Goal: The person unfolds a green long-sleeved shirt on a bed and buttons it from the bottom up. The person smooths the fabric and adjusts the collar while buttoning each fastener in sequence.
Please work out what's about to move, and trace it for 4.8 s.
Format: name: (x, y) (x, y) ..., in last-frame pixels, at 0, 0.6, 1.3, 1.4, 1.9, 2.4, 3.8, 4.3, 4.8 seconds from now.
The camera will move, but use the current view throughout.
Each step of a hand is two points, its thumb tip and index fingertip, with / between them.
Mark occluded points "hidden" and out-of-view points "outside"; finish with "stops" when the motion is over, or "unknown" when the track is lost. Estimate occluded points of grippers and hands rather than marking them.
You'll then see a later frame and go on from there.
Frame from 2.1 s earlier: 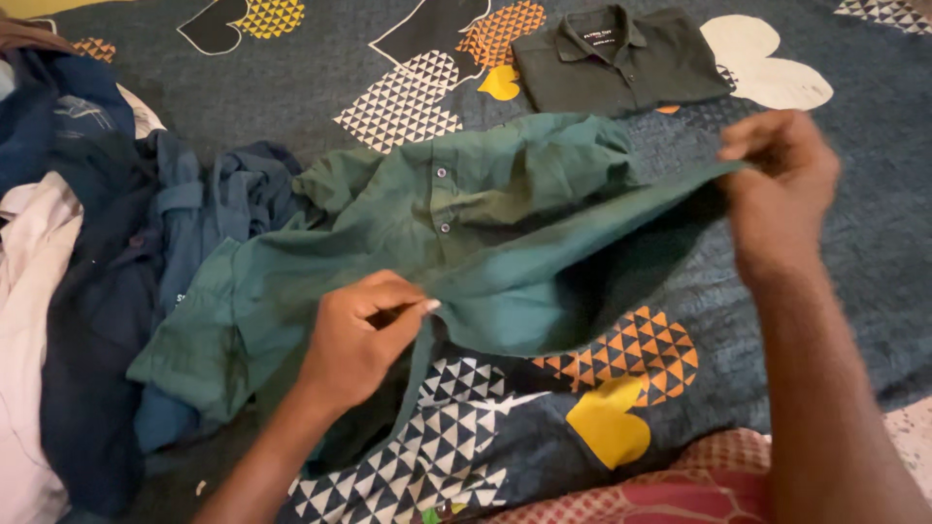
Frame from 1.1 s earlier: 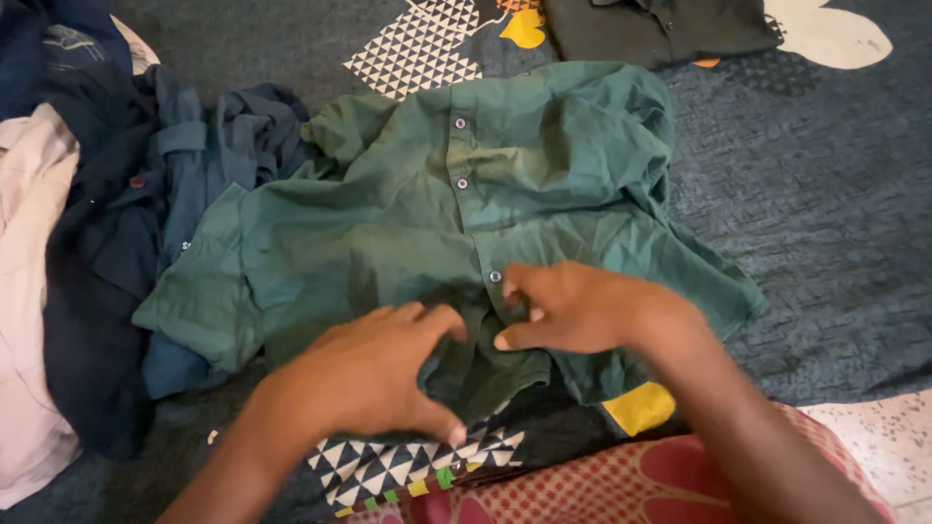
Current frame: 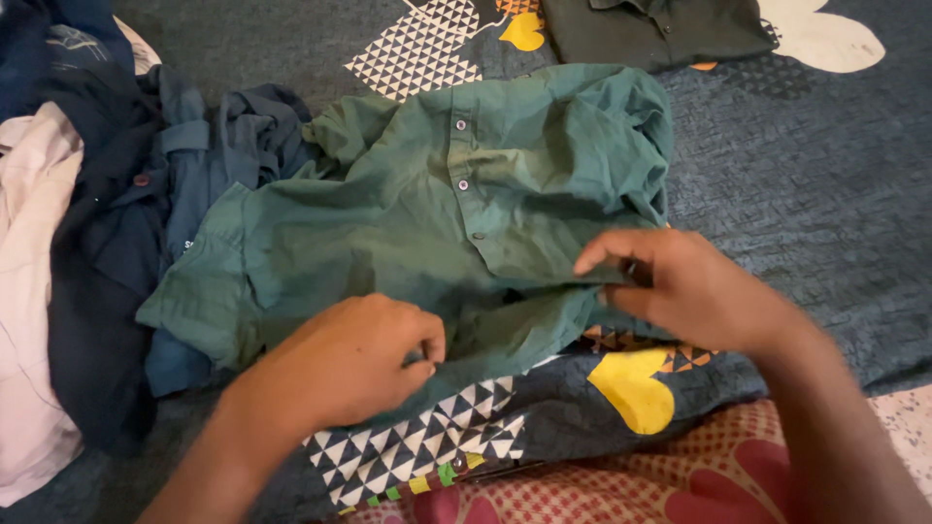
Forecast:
green long-sleeved shirt: (451, 247) (457, 271) (462, 273) (461, 273) (461, 259) stops
left hand: (423, 373)/(429, 358) (440, 432)/(464, 428) (301, 240)/(281, 241) (305, 252)/(290, 264) (255, 210)/(232, 183) (452, 436)/(464, 389) (517, 456)/(512, 402) (537, 394)/(540, 382) (528, 423)/(524, 396)
right hand: (603, 309)/(579, 279) (567, 365)/(558, 370) (631, 228)/(640, 218) (636, 227)/(636, 232) (697, 165)/(715, 133) (497, 357)/(520, 329) (524, 351)/(521, 337) (525, 347)/(497, 339) (589, 347)/(546, 277)

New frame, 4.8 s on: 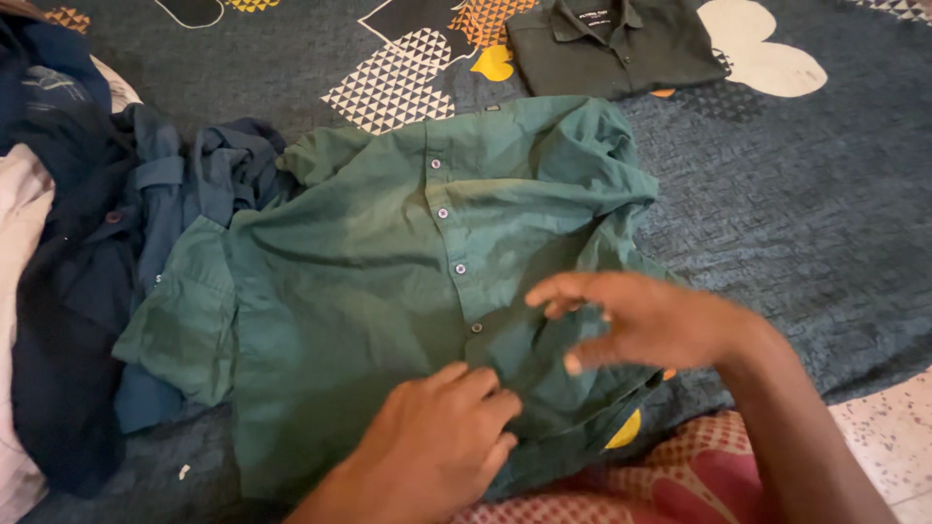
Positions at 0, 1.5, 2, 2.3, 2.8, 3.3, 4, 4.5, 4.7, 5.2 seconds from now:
left hand: (511, 448)/(507, 420) (290, 359)/(281, 342) (265, 346)/(238, 305) (247, 371)/(237, 346) (400, 334)/(394, 324) (447, 347)/(441, 338) (457, 333)/(450, 321) (451, 331)/(444, 329) (448, 331)/(443, 329) (431, 345)/(429, 336)
right hand: (570, 369)/(527, 299) (397, 406)/(401, 377) outside/(332, 485) (291, 523)/(294, 500) (441, 318)/(459, 308) (476, 337)/(487, 327) (468, 320)/(476, 319) (469, 318)/(473, 324) (467, 320)/(477, 323) (495, 328)/(513, 306)

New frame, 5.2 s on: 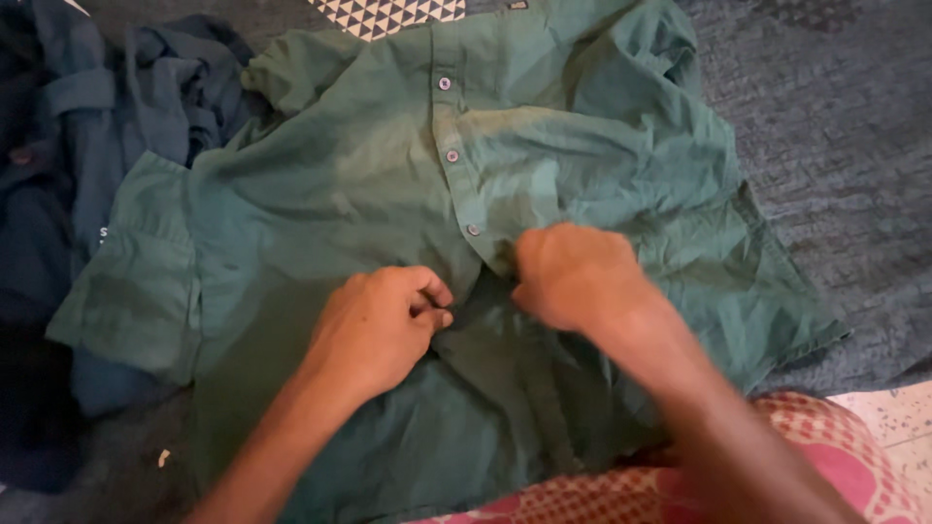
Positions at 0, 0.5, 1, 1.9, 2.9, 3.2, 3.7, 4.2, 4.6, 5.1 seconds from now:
green long-sleeved shirt: (459, 245) (459, 248) (457, 236) (456, 235) (459, 235) (464, 245) (464, 254) (472, 259) (476, 256) (482, 245)
left hand: (448, 315)/(445, 302) (444, 275)/(443, 266) (446, 242)/(445, 229) (455, 244)/(451, 244) (461, 256)/(455, 252) (428, 273)/(436, 252) (300, 301)/(262, 247) (254, 336)/(282, 301) (271, 242)/(280, 224) (333, 75)/(291, 50)
right hand: (520, 292)/(542, 266) (470, 253)/(499, 220) (484, 222)/(489, 221) (472, 231)/(477, 226) (486, 239)/(495, 238) (522, 245)/(530, 242) (640, 198)/(661, 146) (719, 230)/(693, 210) (555, 219)/(546, 159) (530, 242)/(513, 213)

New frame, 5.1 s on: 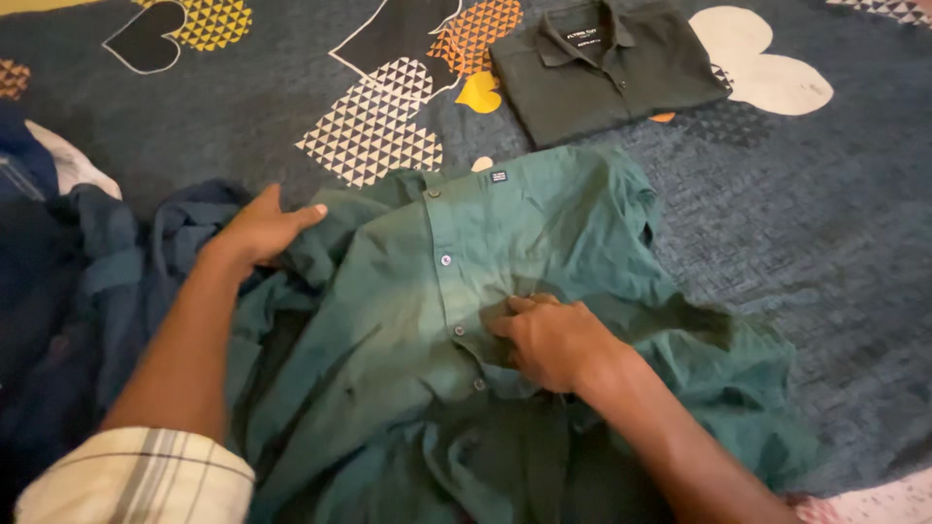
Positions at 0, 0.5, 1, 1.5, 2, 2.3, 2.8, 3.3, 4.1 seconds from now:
green long-sleeved shirt: (473, 357) (457, 339) (445, 303) (433, 302) (455, 331) (461, 352) (453, 359) (455, 370) (457, 381)
left hand: (321, 211)/(281, 189) (349, 268)/(354, 227) (294, 184)/(266, 141) (395, 239)/(362, 188) (394, 314)/(366, 263) (460, 446)/(462, 392) (422, 463)/(424, 406) (385, 457)/(392, 446) (438, 430)/(430, 412)
right hand: (520, 357)/(500, 327) (512, 162)/(494, 142) (490, 136)/(485, 119) (421, 226)/(422, 174) (491, 297)/(497, 240) (488, 367)/(502, 331) (529, 411)/(492, 367) (528, 409)/(499, 380) (464, 418)/(493, 376)

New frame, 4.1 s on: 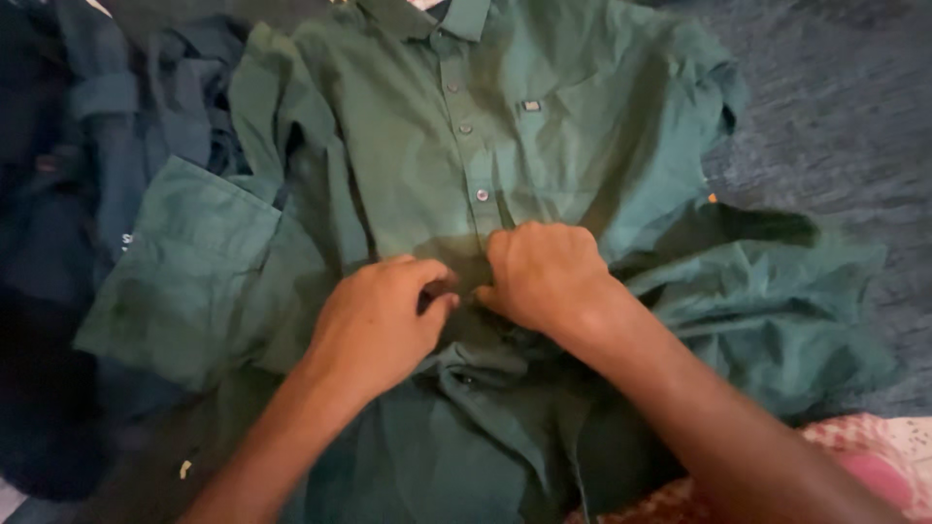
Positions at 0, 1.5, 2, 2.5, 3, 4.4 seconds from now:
green long-sleeved shirt: (473, 262) (456, 243) (448, 253) (449, 254) (448, 256) (448, 248)
left hand: (451, 300)/(444, 283) (427, 264)/(420, 254) (440, 271)/(425, 257) (432, 257)/(412, 247) (437, 261)/(427, 249) (439, 254)/(426, 240)
right hand: (478, 297)/(512, 259) (450, 258)/(456, 243) (461, 253)/(460, 248) (467, 242)/(475, 236) (462, 250)/(470, 240) (462, 234)/(476, 236)

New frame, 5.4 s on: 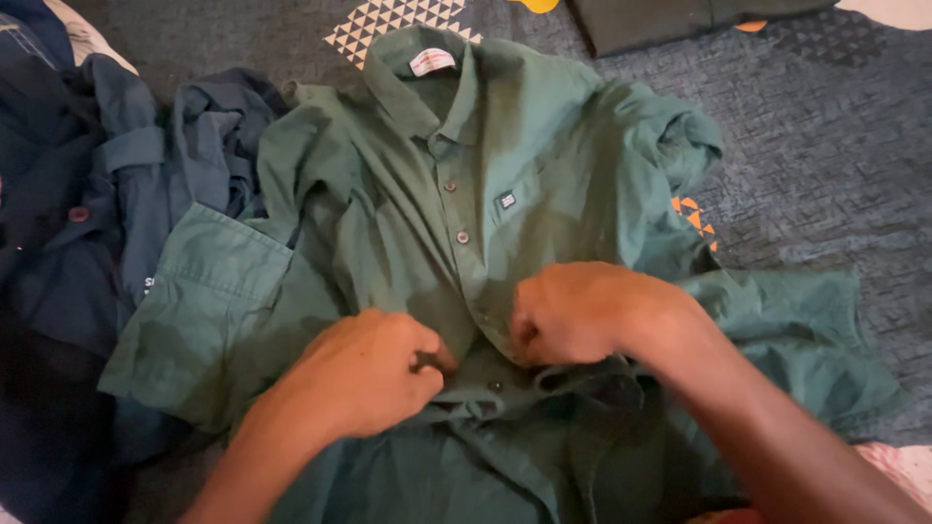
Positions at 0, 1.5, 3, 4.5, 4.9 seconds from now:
left hand: (430, 371)/(449, 356) (438, 300)/(425, 290) (327, 237)/(324, 213) (403, 304)/(402, 252) (368, 298)/(374, 287)
right hand: (540, 355)/(538, 354) (463, 292)/(481, 281) (548, 182)/(559, 162) (499, 281)/(487, 228) (503, 274)/(485, 257)

